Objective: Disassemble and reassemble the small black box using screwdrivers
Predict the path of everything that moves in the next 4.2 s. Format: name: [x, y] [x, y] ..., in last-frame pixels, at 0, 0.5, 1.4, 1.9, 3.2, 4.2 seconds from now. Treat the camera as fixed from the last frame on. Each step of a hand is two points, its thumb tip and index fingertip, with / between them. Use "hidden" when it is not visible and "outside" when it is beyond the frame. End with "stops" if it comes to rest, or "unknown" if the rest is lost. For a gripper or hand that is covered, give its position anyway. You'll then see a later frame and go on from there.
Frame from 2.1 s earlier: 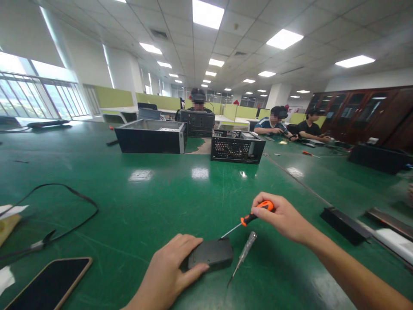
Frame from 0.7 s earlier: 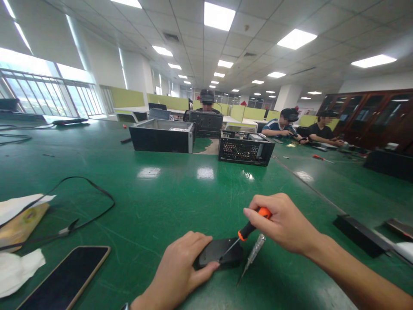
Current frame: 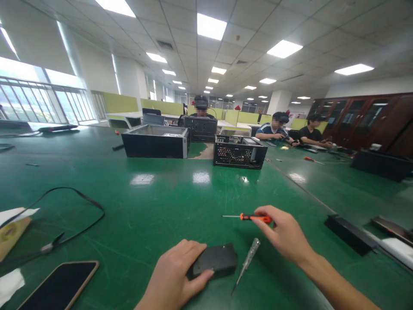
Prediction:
small black box: [213, 261] [213, 260] [217, 265] [220, 264] [224, 267] [227, 266]
orange and black screwdriver: [248, 218] [247, 230] stops
clear-handled tester screwdriver: [248, 260] [247, 270] [264, 248] [268, 246] [265, 262] [268, 276]
left hand: [205, 271]/[208, 251] [206, 270]/[208, 252] [213, 272]/[212, 255] [219, 270]/[214, 255] [222, 277]/[219, 257] [223, 280]/[225, 258]
right hand: [254, 220]/[252, 219] [260, 265]/[255, 268] [273, 249]/[274, 252] [276, 248]/[278, 251] [266, 266]/[262, 265] [267, 282]/[262, 279]

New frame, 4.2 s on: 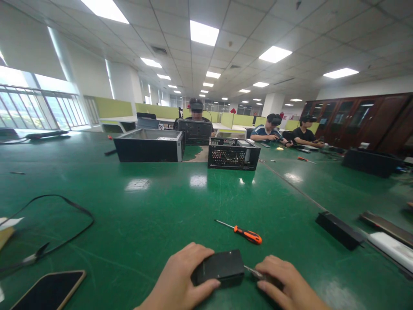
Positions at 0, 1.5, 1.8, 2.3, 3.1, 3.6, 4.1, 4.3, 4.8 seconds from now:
clear-handled tester screwdriver: [259, 276] [261, 269] [263, 261] [259, 260] [268, 263] [265, 256] [263, 269] [262, 271] [266, 272]
left hand: [215, 283]/[217, 260] [213, 288]/[216, 250] [225, 284]/[224, 254] [224, 284]/[228, 262] [225, 279]/[229, 261] [226, 280]/[229, 261] [226, 282]/[228, 262] stops
right hand: [259, 282]/[255, 280] [259, 275]/[252, 272] [266, 271]/[262, 270] [257, 266]/[260, 272] [269, 264]/[272, 273] [266, 258]/[272, 266] [263, 269]/[267, 279] [260, 267]/[265, 279] [264, 284]/[264, 279]

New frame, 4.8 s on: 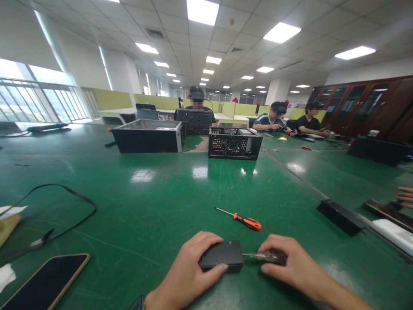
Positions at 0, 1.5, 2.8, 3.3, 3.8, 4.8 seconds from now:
clear-handled tester screwdriver: [263, 257] [260, 256] [258, 251] [256, 253] [252, 252] [252, 248]
left hand: [221, 267]/[225, 246] [211, 274]/[213, 231] [204, 272]/[206, 240] [203, 274]/[206, 240] [203, 273]/[204, 233] [208, 267]/[210, 245]
right hand: [261, 268]/[261, 263] [303, 219]/[291, 193] [263, 254]/[253, 250] [255, 258]/[244, 254] [253, 260]/[244, 251] [248, 259]/[243, 250]

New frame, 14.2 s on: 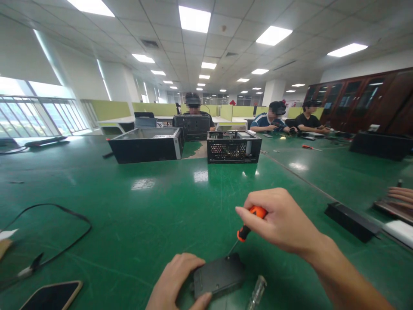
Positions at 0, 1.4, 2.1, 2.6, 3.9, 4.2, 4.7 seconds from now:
orange and black screwdriver: [245, 230] [237, 257] [254, 227] stops
clear-handled tester screwdriver: [255, 299] [255, 299] [255, 299] [258, 299] [268, 249] stops
right hand: [240, 211]/[252, 224] [231, 251]/[237, 244] [262, 222]/[262, 223] [276, 300]/[274, 290] [282, 242]/[278, 244] stops

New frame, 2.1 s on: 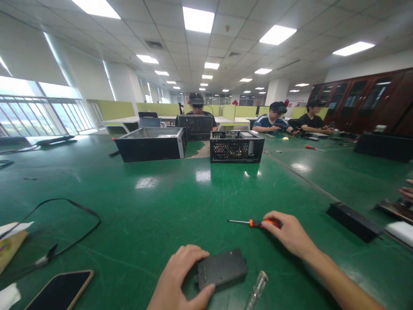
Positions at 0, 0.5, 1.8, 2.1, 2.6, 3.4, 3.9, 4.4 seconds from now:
clear-handled tester screwdriver: [256, 294] [260, 287] [270, 241] [270, 240] [270, 241] [271, 244] [265, 245] [262, 253]
right hand: [263, 218]/[263, 220] [276, 292]/[274, 284] [282, 238]/[279, 240] [283, 236]/[279, 240] [283, 238]/[279, 241] [284, 240]/[282, 253] [271, 250]/[267, 254] [271, 255]/[267, 259]

